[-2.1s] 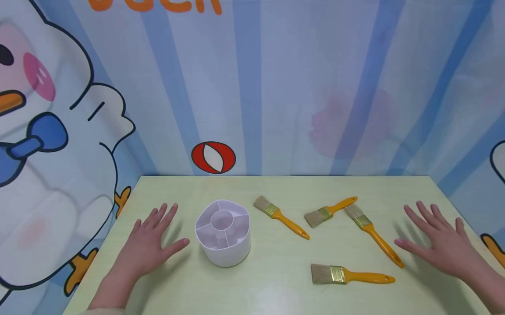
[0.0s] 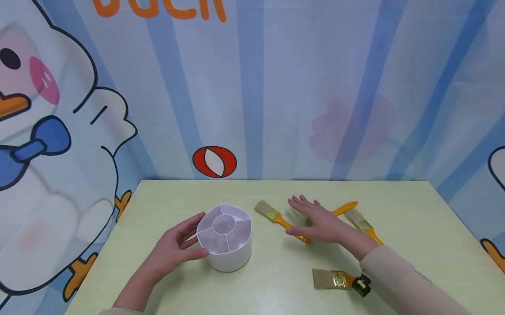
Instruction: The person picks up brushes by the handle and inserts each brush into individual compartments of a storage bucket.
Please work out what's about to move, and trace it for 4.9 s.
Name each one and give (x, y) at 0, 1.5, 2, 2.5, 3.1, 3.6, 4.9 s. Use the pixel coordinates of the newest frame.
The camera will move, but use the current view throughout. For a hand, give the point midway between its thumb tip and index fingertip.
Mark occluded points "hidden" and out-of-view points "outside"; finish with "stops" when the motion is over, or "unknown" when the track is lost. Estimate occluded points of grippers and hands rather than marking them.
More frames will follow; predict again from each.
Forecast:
orange-handled paintbrush: (282, 221) (280, 221) (280, 221) (279, 223) (281, 221) (275, 203) (244, 200)
right hand: (285, 210) (278, 213) (278, 215) (277, 217) (280, 215) (274, 200) (245, 198)

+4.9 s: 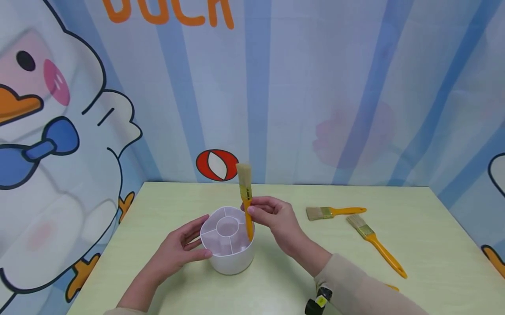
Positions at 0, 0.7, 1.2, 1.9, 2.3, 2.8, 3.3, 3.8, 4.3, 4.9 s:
orange-handled paintbrush: (247, 203) (251, 219) (249, 222) (246, 227) (249, 231) stops
right hand: (248, 201) (250, 215) (247, 216) (250, 218) (259, 217) (291, 202) (318, 193) (325, 200) (325, 205) (326, 208)

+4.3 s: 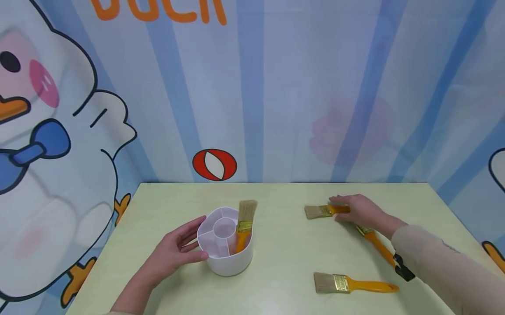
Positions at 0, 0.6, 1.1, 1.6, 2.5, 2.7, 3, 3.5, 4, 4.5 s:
orange-handled paintbrush: (333, 210) (333, 210) (331, 208) (327, 203) (277, 197) (265, 197) (241, 197) (219, 199) (211, 210) (213, 219)
right hand: (324, 204) (325, 207) (323, 205) (321, 200) (275, 193) (265, 193) (244, 193) (223, 195) (215, 205) (215, 213)

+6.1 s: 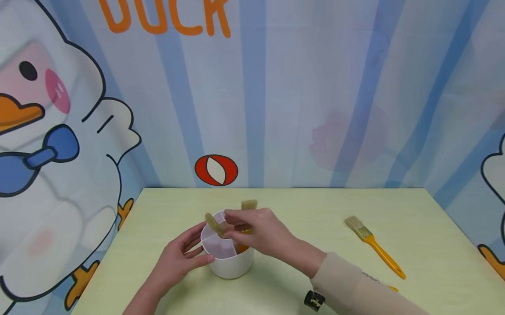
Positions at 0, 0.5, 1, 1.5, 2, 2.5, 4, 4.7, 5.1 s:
orange-handled paintbrush: (371, 241) (371, 241) (371, 241) (371, 241) (371, 241) (371, 241) (362, 238) (349, 236) (348, 236)
right hand: (227, 220) (256, 211) (281, 213) (300, 215) (311, 226) (321, 234) (349, 235) (337, 230) (339, 231)

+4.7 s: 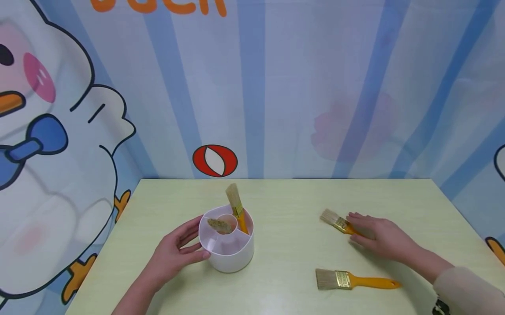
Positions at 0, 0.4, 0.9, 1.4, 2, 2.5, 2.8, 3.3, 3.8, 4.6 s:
orange-handled paintbrush: (352, 230) (351, 230) (346, 231) (342, 229) (342, 223) (331, 214) (309, 210) (274, 210) (254, 199) (247, 213)
right hand: (340, 223) (341, 224) (336, 224) (336, 222) (334, 218) (324, 210) (304, 204) (271, 204) (253, 195) (248, 209)

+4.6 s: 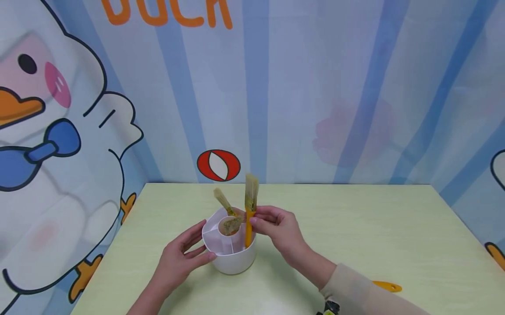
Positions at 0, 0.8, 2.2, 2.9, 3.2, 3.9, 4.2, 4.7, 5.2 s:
right hand: (250, 211) (250, 218) (276, 217) (310, 224) (320, 227) (333, 236) (336, 246) (343, 260) (345, 262)

